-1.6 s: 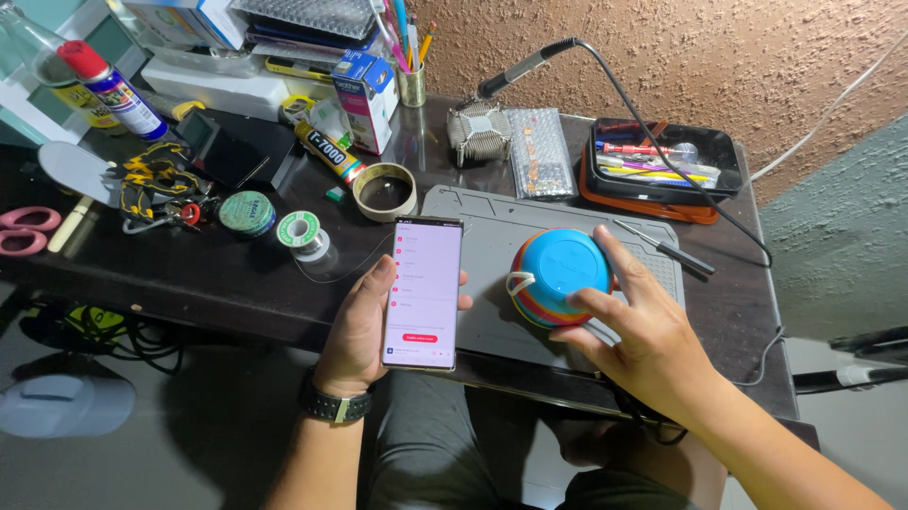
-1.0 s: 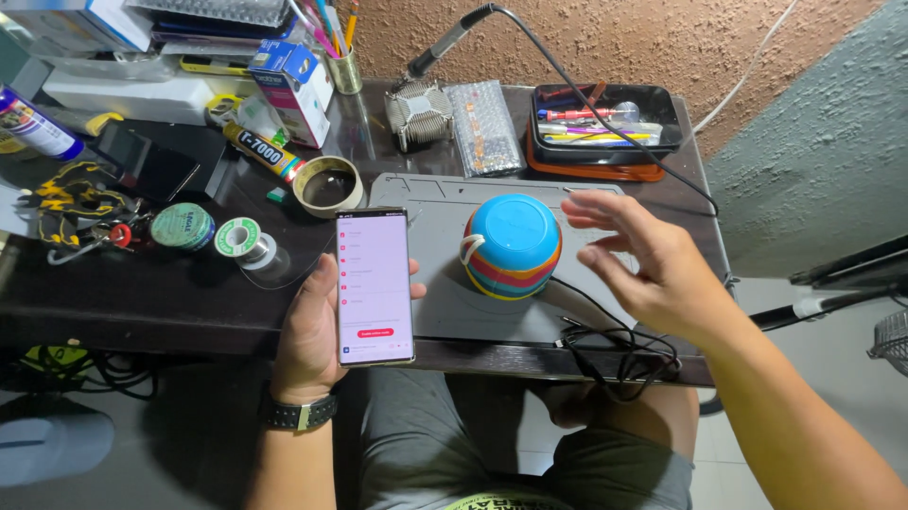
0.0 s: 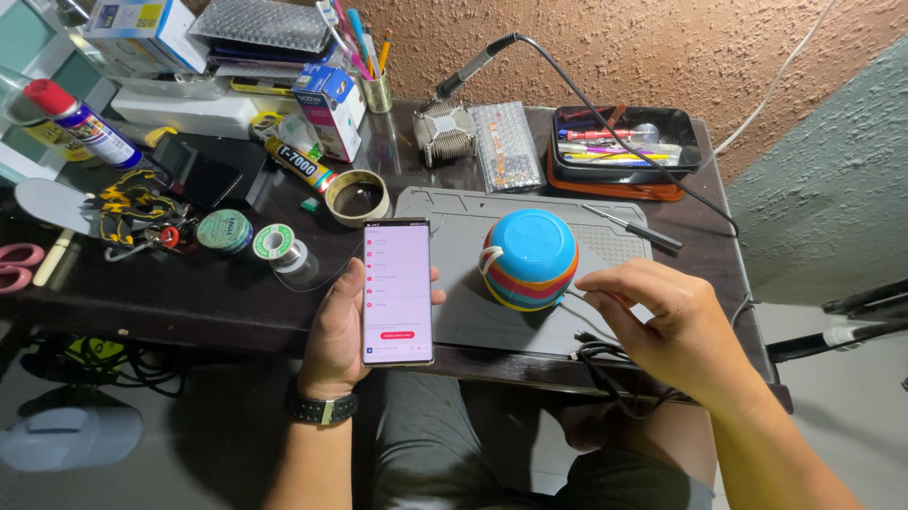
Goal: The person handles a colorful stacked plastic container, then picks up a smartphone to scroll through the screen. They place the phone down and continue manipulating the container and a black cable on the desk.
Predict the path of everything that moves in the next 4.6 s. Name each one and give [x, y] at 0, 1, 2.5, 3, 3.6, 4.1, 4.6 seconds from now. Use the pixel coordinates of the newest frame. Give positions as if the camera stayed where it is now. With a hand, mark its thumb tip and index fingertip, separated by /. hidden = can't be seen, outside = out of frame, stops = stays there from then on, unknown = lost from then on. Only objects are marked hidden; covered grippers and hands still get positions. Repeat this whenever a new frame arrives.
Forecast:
smartphone: [397, 292] [349, 307] [314, 295] [271, 249] [361, 187] stops
left hand: [359, 263]/[410, 248] [341, 258]/[403, 244] [284, 241]/[361, 230] [313, 232]/[309, 222] [400, 197]/[372, 136] [410, 203]/[379, 146] [541, 313]/[520, 262]
right hand: [594, 291]/[576, 291] [460, 370]/[417, 341] [431, 330]/[399, 295] [400, 292]/[387, 277] [423, 369]/[408, 348] [586, 363]/[568, 347] [636, 315]/[624, 306]

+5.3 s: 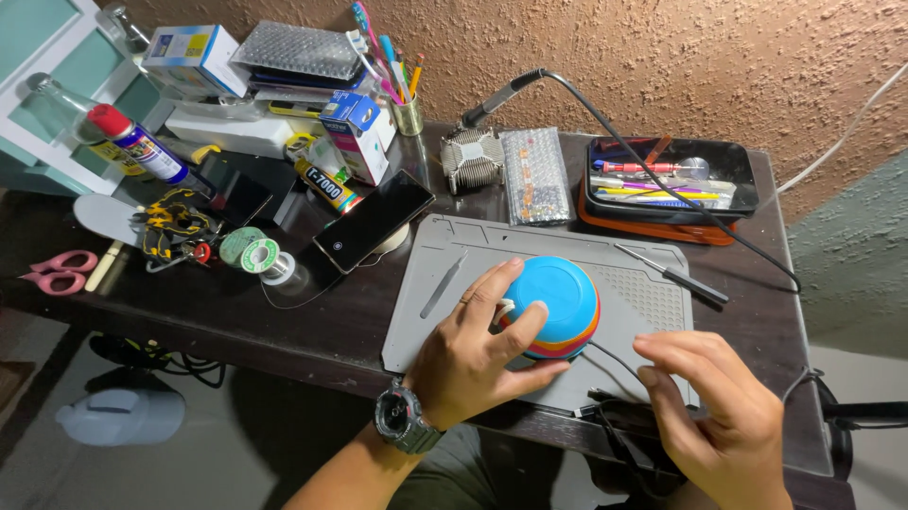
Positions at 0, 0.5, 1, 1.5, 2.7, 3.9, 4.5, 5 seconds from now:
left hand: [566, 368]/[542, 314] [558, 368]/[540, 318] [558, 372]/[537, 323] [560, 370]/[536, 320] [560, 370]/[538, 319] [519, 334]/[476, 245] [547, 370]/[491, 279] [562, 376]/[492, 267]
right hand: [651, 368]/[639, 352] [585, 360]/[574, 315] [593, 352]/[588, 318] [594, 352]/[587, 318] [592, 353]/[588, 316] [637, 340]/[626, 314] [657, 364]/[646, 356] [653, 372]/[640, 363]

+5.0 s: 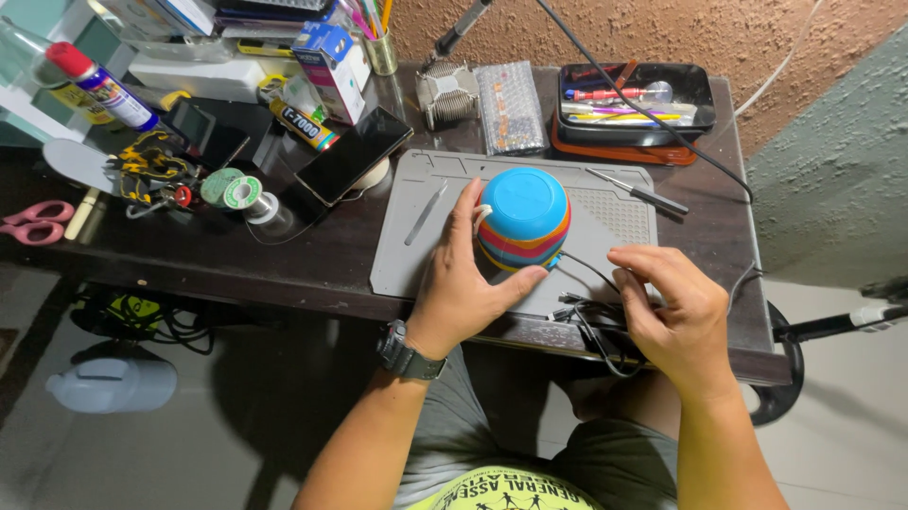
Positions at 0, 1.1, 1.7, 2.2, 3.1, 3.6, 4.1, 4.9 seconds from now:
colorful striped round container: [522, 220] [517, 229] [516, 230] [511, 227] [515, 236] [517, 235] [517, 234] [551, 176]
left hand: [540, 274]/[472, 179] [535, 274]/[476, 211] [531, 274]/[476, 214] [535, 272]/[470, 204] [532, 276]/[472, 220] [539, 271]/[475, 218] [540, 270]/[475, 216] [566, 218]/[493, 137]
right hand: [622, 267]/[610, 258] [555, 293]/[534, 275] [556, 292]/[531, 276] [538, 283]/[518, 260] [555, 281]/[554, 274] [552, 272]/[553, 273] [552, 269]/[553, 265] [694, 268]/[670, 250]

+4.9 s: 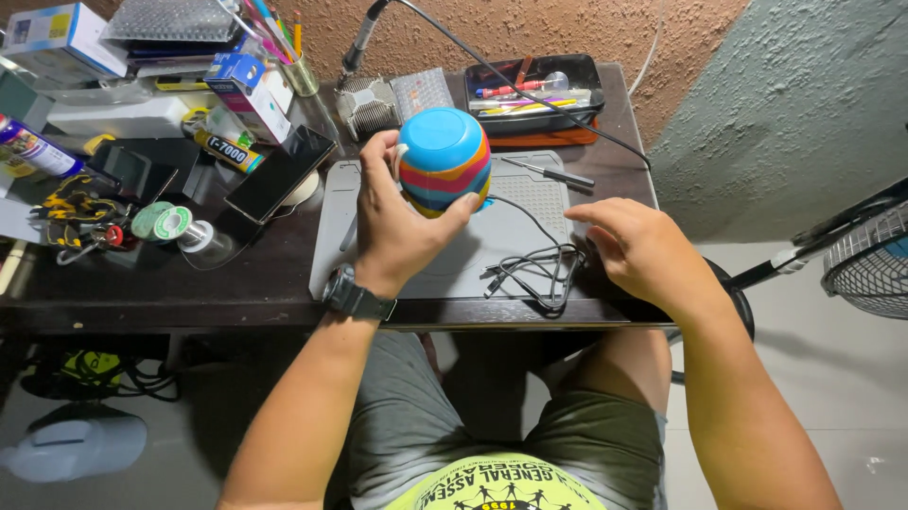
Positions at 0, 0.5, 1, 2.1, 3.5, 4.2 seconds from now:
colorful striped round container: [443, 162] [473, 176] [464, 177] [453, 178] [443, 174] [461, 182]
black cable: [536, 275] [536, 275] [536, 275] [536, 275] [506, 272] [530, 266]
left hand: [468, 199]/[389, 134] [496, 215]/[431, 145] [485, 216]/[421, 129] [469, 216]/[414, 131] [461, 203]/[403, 141] [477, 213]/[430, 139]
right hand: [594, 229]/[571, 216] [568, 179]/[560, 167] [568, 188]/[555, 170] [568, 189]/[554, 171] [484, 244]/[498, 244] [532, 234]/[526, 230]

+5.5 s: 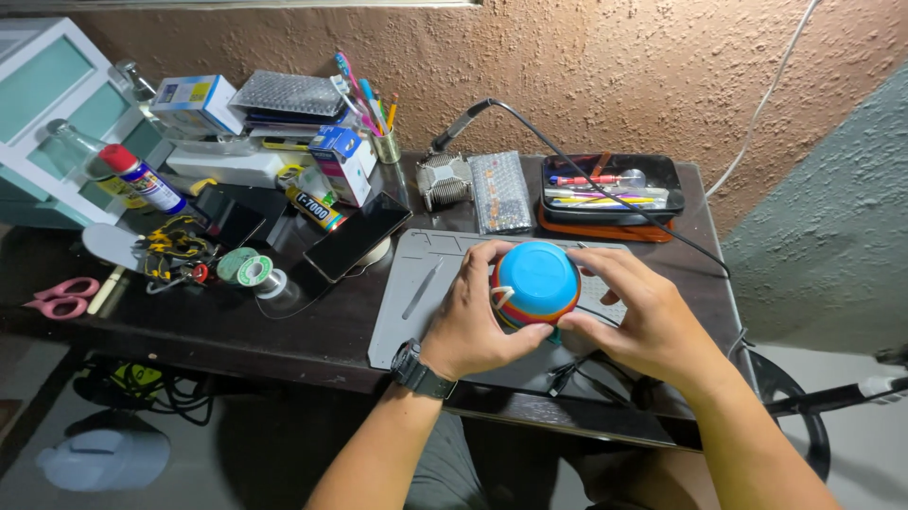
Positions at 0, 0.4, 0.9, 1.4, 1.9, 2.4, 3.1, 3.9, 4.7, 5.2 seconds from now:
black-handled screwdriver: [628, 272] [628, 272] [628, 272] [628, 272] [621, 270] [619, 269] [612, 165] hidden hidden hidden
metal tweezers: [421, 289] [421, 289] [421, 289] [416, 285] [411, 280] [406, 276] [437, 265] [579, 301] [625, 177] hidden
left hand: [548, 334]/[511, 243] [543, 320]/[503, 231] [544, 319]/[504, 230] [486, 264]/[480, 252] [448, 260]/[442, 247] [433, 263]/[429, 255] [444, 274]/[443, 258] [566, 288]/[548, 285] [480, 317]/[477, 312] [487, 332]/[486, 327]
right hand: [566, 315]/[568, 249] [574, 300]/[575, 244] [574, 300]/[573, 251] [643, 255]/[625, 242] [639, 274]/[632, 271] [636, 287]/[629, 271] [634, 178]/[628, 164] [593, 302]/[573, 284] [646, 186]/[629, 181] [623, 187]/[595, 168]

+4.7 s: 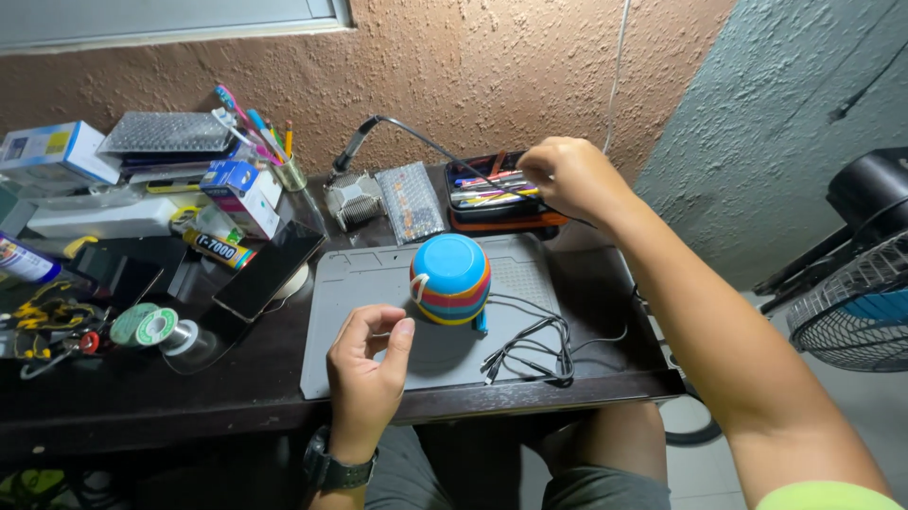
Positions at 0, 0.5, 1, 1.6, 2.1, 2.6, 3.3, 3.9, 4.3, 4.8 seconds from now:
bubble wrap packet: [411, 201] [411, 201] [411, 201] [411, 201] [411, 201] [411, 201] [411, 201] [413, 209] [411, 211] [402, 234]
left hand: [406, 324]/[403, 320] [416, 338]/[415, 334] [426, 343]/[425, 338] [425, 338]/[424, 335] [428, 332]/[422, 329] [394, 303]/[397, 300] [404, 234]/[404, 236] [411, 241]/[412, 242] [396, 229]/[397, 234] [360, 221]/[363, 224]
right hand: [538, 178]/[523, 176] [521, 183]/[493, 169] [521, 164]/[497, 175] [531, 159]/[501, 159] [486, 256]/[456, 252] [475, 262]/[465, 262] [480, 269]/[469, 271] [479, 269]/[467, 268] [479, 267]/[468, 264] [482, 262]/[471, 261]

